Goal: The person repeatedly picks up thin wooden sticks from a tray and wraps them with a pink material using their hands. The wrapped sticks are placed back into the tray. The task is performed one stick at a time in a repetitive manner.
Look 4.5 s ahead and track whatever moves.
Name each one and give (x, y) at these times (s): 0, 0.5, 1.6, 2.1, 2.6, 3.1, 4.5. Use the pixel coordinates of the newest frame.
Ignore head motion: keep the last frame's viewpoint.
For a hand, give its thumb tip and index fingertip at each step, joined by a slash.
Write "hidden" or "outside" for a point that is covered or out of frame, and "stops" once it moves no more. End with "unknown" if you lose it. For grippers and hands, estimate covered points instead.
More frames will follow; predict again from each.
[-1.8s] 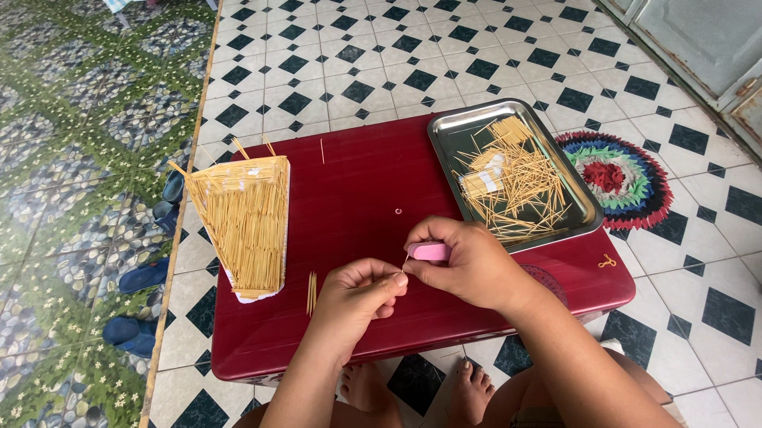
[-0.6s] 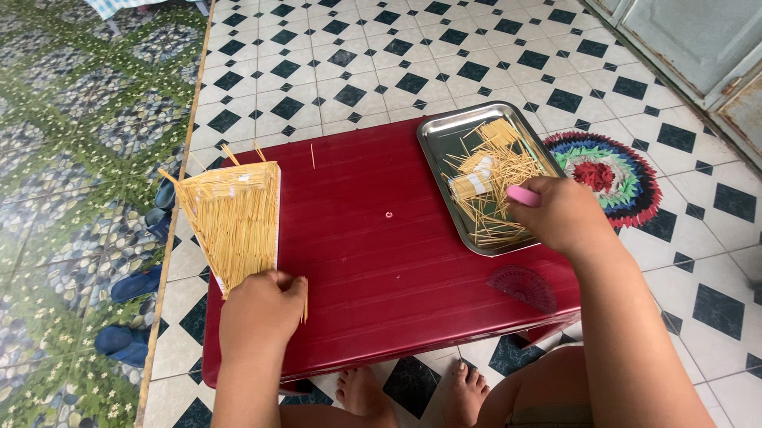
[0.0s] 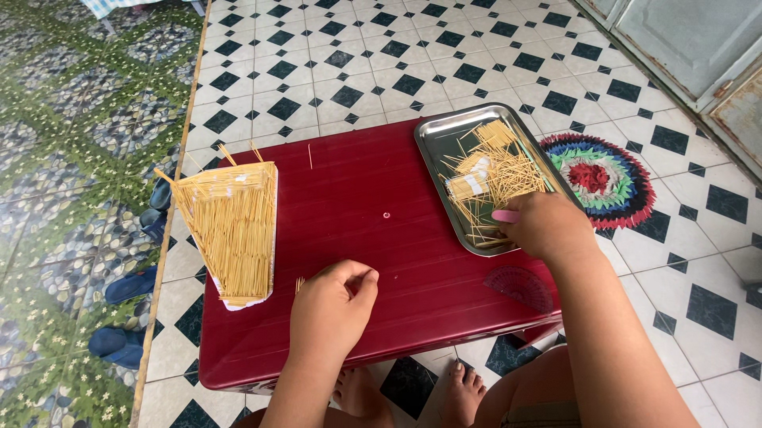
small pink tool: (507, 216) (417, 245) (400, 247) (408, 236) (420, 222) (412, 233) (404, 245)
thin wooden stick: hidden (393, 254) (381, 267) (384, 264) (382, 261) (367, 260) (379, 268)
left hand: (372, 276)/(377, 283) (389, 269)/(391, 262) (382, 276)/(382, 266) (385, 278)/(373, 256) (384, 278)/(371, 256) (374, 261)/(371, 256) (380, 270)/(385, 259)
right hand: (502, 219)/(509, 224) (395, 266)/(398, 268) (390, 255)/(388, 252) (399, 243)/(400, 238) (412, 224)/(412, 223) (403, 236)/(403, 233) (395, 250)/(393, 251)

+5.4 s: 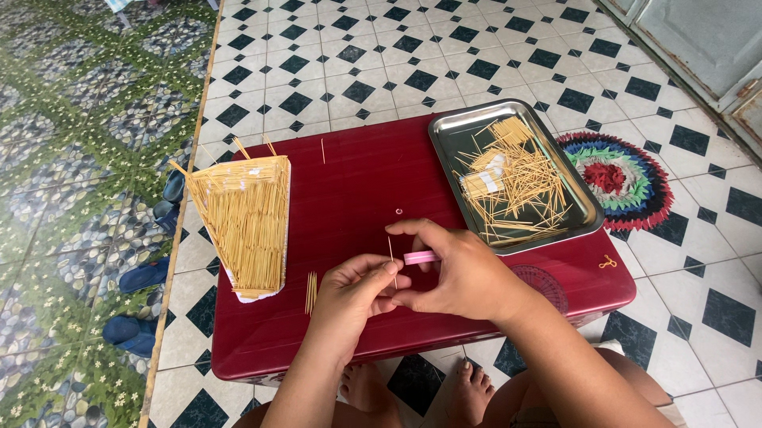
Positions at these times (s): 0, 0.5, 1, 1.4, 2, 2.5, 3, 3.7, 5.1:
small pink tool: (421, 257) (417, 260) (430, 253) (431, 252) (431, 251) (427, 256) (432, 252) (432, 250) (439, 246)
left hand: (396, 264)/(402, 264) (395, 266)/(399, 263) (396, 270)/(400, 263) (402, 275)/(405, 263) (401, 274)/(404, 262) (383, 263)/(384, 265) (399, 277)/(400, 271) (402, 279)/(402, 269) (390, 266)/(388, 260)
right hand: (397, 301)/(388, 232) (397, 298)/(389, 242) (403, 266)/(395, 241) (406, 268)/(407, 250) (405, 267)/(408, 246) (396, 279)/(403, 253) (405, 266)/(402, 245) (404, 266)/(408, 249) (415, 255)/(412, 246)

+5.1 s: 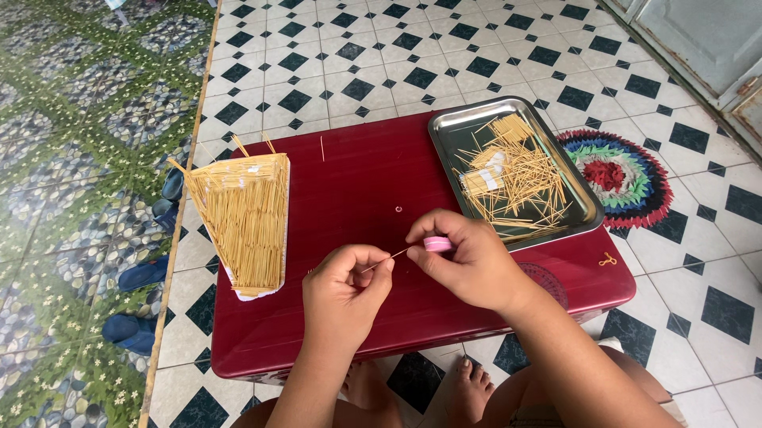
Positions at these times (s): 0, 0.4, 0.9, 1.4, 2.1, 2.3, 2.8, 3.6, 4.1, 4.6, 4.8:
thin wooden stick: (386, 259) (387, 258) (386, 258) (393, 261) (404, 264) (401, 265) (401, 264) (396, 260) (387, 253) (399, 266) (398, 266)
left hand: (389, 263)/(387, 257) (384, 260)/(385, 264) (384, 258)/(383, 266) (394, 267)/(393, 264) (405, 274)/(404, 261) (405, 275)/(402, 259) (404, 273)/(400, 257) (392, 269)/(386, 248) (388, 261)/(385, 249) (401, 276)/(395, 254) (400, 277)/(394, 255)
right hand: (414, 252)/(411, 243) (417, 240)/(416, 231) (416, 243)/(414, 233) (411, 250)/(409, 245) (413, 262)/(410, 244) (412, 262)/(409, 246) (410, 262)/(409, 244) (413, 258)/(412, 251) (405, 273)/(406, 258) (407, 265)/(401, 245) (409, 266)/(403, 245)

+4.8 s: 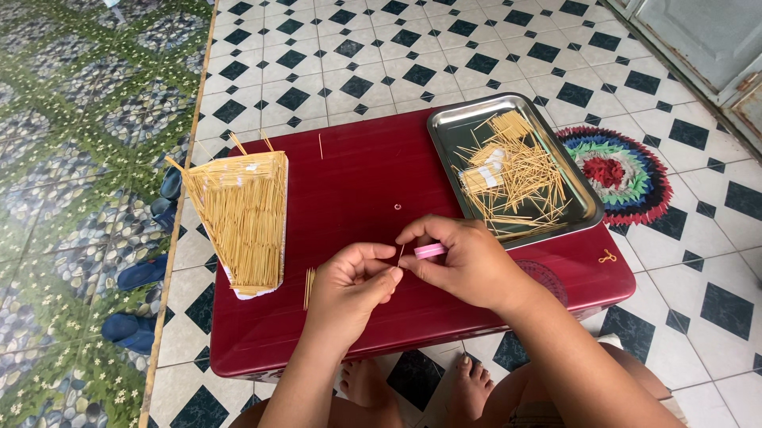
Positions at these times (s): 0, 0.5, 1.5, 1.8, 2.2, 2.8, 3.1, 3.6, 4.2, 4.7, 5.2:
small pink tool: (430, 250) (430, 249) (429, 248) (430, 248) (429, 248) (429, 247) (429, 247) (442, 234) (546, 179) (527, 210) (529, 206)
thin wooden stick: (398, 264) (398, 263) (399, 262) (399, 262) (398, 262) (397, 261) (396, 261) (330, 249) (309, 288) hidden hidden
left hand: (399, 274)/(393, 252) (399, 274)/(393, 252) (401, 272)/(403, 263) (401, 271)/(404, 259) (400, 270)/(403, 257) (400, 270)/(399, 249) (399, 269)/(398, 249) (338, 265)/(334, 265) (302, 281)/(303, 298) (396, 279)/(395, 282) (389, 274)/(390, 278)
right hand: (408, 264)/(402, 243) (407, 263)/(404, 242) (409, 262)/(405, 243) (409, 262)/(407, 246) (409, 260)/(410, 245) (407, 259)/(410, 243) (407, 259)/(410, 244) (423, 245)/(422, 225) (528, 190)/(528, 188) (520, 226)/(523, 220) (524, 212)/(541, 226)

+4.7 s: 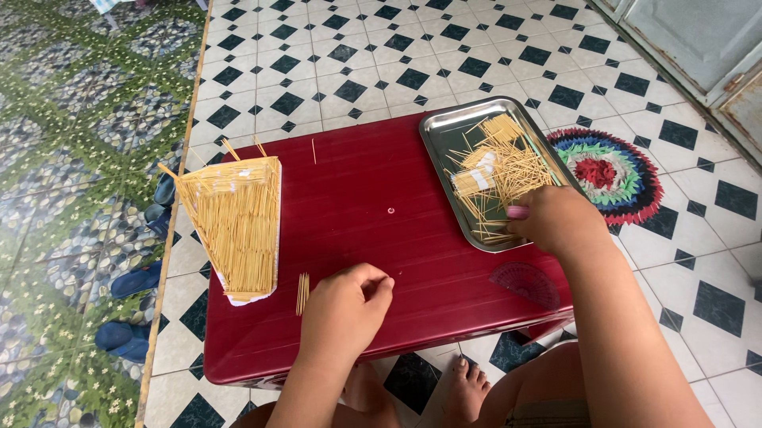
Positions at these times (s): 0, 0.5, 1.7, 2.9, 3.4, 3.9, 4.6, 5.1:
small pink tool: (518, 212) (520, 208) (542, 176) (509, 189) (515, 183) (419, 240) (417, 244) (414, 247)
left hand: (389, 282)/(388, 285) (382, 277)/(383, 282) (385, 275)/(388, 270) (385, 276)/(389, 271) (387, 275)/(391, 270) (388, 272)/(392, 267) (387, 270)/(395, 264) (389, 275)/(395, 273)
right hand: (511, 227)/(515, 222) (515, 214)/(532, 227) (542, 177)/(534, 176) (490, 198)/(504, 206) (492, 194)/(501, 190) (389, 250)/(385, 251) (390, 256)/(389, 252) (388, 262)/(394, 256)

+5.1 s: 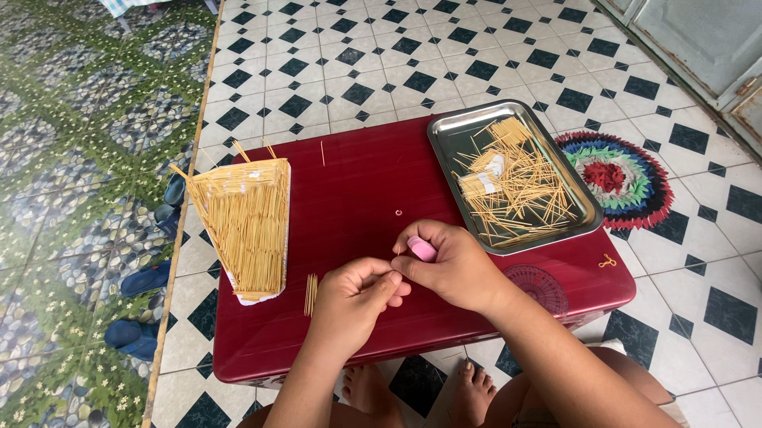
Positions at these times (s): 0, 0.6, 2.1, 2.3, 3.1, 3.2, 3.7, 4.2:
thin wooden stick: (395, 262) (389, 260) (394, 262) (394, 262) (394, 263) (393, 262) (395, 263) (380, 256)
left hand: (397, 277)/(403, 274) (389, 269)/(399, 267) (394, 273)/(402, 272) (395, 272)/(403, 269) (398, 276)/(398, 272) (399, 276)/(398, 271) (399, 277)/(397, 274) (388, 265)/(388, 265)
right hand: (396, 263)/(402, 258) (402, 258)/(399, 247) (394, 270)/(404, 265) (402, 257)/(409, 254) (398, 258)/(404, 255) (410, 244)/(414, 241) (397, 267)/(404, 268) (397, 274)/(404, 267)

